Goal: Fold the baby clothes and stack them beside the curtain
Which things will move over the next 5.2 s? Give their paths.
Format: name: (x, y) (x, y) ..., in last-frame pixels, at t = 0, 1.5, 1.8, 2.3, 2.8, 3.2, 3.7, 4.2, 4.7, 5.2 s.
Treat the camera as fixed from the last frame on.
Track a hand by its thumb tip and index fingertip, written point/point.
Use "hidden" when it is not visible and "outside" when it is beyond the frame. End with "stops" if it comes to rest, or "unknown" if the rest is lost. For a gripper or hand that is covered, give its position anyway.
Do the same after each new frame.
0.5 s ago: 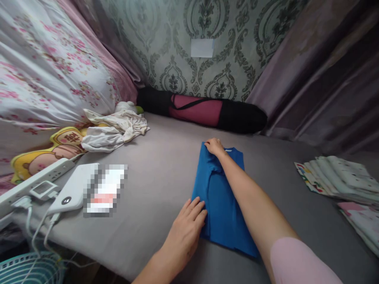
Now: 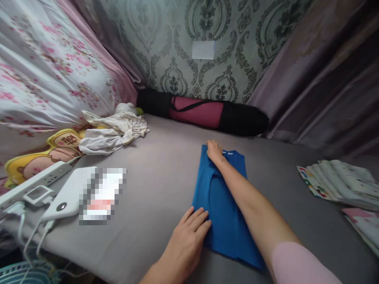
left hand: (201, 232)/(213, 220) (187, 216)/(194, 208) (181, 211)/(186, 203) (179, 213)/(183, 203) (210, 212)/(207, 193) (218, 254)/(214, 216) (205, 252)/(212, 233) (200, 245)/(205, 238) (187, 232)/(206, 230) (191, 219)/(215, 218)
right hand: (208, 146)/(206, 145) (201, 170)/(200, 159) (197, 194)/(192, 178) outside/(176, 247) (236, 214)/(237, 195) (230, 274)/(226, 236) (249, 256)/(240, 226) (251, 271)/(240, 242) (260, 268)/(240, 242) (263, 254)/(245, 242)

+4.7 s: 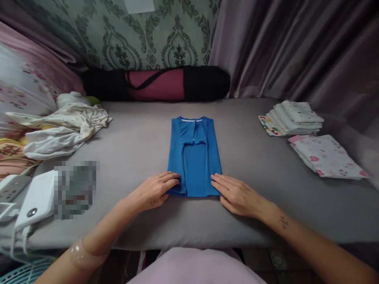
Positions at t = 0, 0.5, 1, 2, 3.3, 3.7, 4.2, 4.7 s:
blue baby shirt: (194, 155) (195, 155) (195, 143) stops
left hand: (165, 191)/(181, 185) (166, 182)/(186, 174) (176, 151)/(181, 146) (171, 146)/(171, 147) (164, 164)/(162, 153) (95, 195)/(84, 194) (97, 188)/(85, 187) (156, 175)/(155, 166)
right hand: (224, 196)/(210, 184) (226, 186)/(212, 183) (218, 148)/(213, 148) (217, 145)/(215, 142) (202, 157)/(198, 146) (202, 156)/(198, 146) (200, 156)/(196, 145) (182, 157)/(175, 148)

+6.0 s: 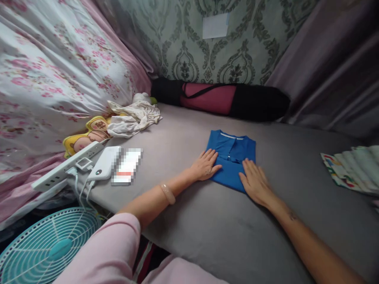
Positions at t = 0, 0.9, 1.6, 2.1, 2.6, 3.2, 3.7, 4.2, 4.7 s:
blue baby shirt: (230, 160) (232, 161) (234, 157) (234, 180) (234, 183) (228, 168) stops
left hand: (224, 166)/(220, 152) (204, 176)/(210, 174) (209, 167)/(212, 167) (200, 189)/(210, 187) (199, 189)/(202, 186) (209, 150)/(209, 153) (210, 150)/(208, 152) (218, 157)/(217, 150) (221, 164)/(216, 151)
right hand: (242, 172)/(244, 158) (254, 193)/(245, 187) (261, 188)/(249, 178) (282, 223)/(257, 206) (280, 218)/(266, 206) (258, 161)/(256, 161) (256, 163)/(256, 166) (244, 160)/(241, 155) (230, 165)/(233, 156)

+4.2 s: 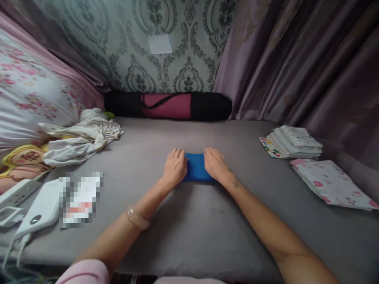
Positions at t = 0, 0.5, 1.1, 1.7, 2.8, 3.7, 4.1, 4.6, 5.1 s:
blue baby shirt: (196, 167) (196, 168) (196, 168) (196, 168) (196, 168) (197, 169) (198, 169) (199, 168) (202, 140)
left hand: (185, 159)/(184, 152) (190, 165)/(184, 154) (173, 164)/(172, 157) (171, 163)/(171, 157) (167, 161)/(170, 157) (184, 156)/(182, 151) (184, 155)/(180, 154) (187, 156)/(184, 153) (182, 137)/(181, 133)
right hand: (206, 156)/(205, 152) (197, 164)/(199, 155) (218, 160)/(221, 152) (198, 163)/(200, 154) (170, 166)/(171, 156) (210, 154)/(208, 150) (214, 155)/(213, 156) (212, 155)/(211, 152) (223, 140)/(221, 133)

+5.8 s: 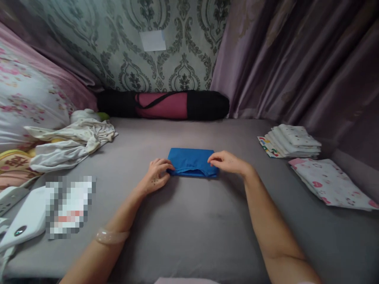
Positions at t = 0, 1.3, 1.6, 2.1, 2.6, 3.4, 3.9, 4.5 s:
left hand: (166, 174)/(175, 172) (157, 169)/(165, 169) (154, 167)/(161, 167) (153, 167)/(160, 166) (178, 158)/(181, 151) (180, 158)/(179, 152) (172, 158)/(168, 159) (174, 160)/(169, 164)
right hand: (212, 162)/(206, 163) (175, 159)/(177, 150) (174, 157)/(176, 149) (164, 159)/(168, 150) (192, 155)/(194, 148) (197, 160)/(197, 152) (217, 162)/(215, 160) (211, 164)/(212, 164)

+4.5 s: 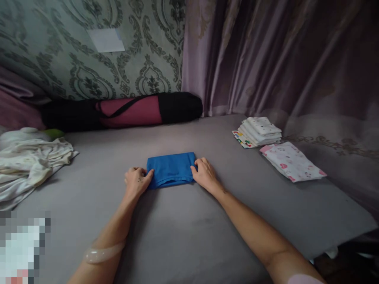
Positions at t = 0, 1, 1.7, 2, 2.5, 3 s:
blue baby shirt: (171, 170) (171, 171) (256, 160) (295, 153) (302, 155) (289, 157)
left hand: (152, 170)/(148, 175) (154, 167)/(149, 159) (233, 162)/(230, 149) (270, 160)/(268, 147) (282, 166)/(274, 154) (223, 165)/(224, 161)

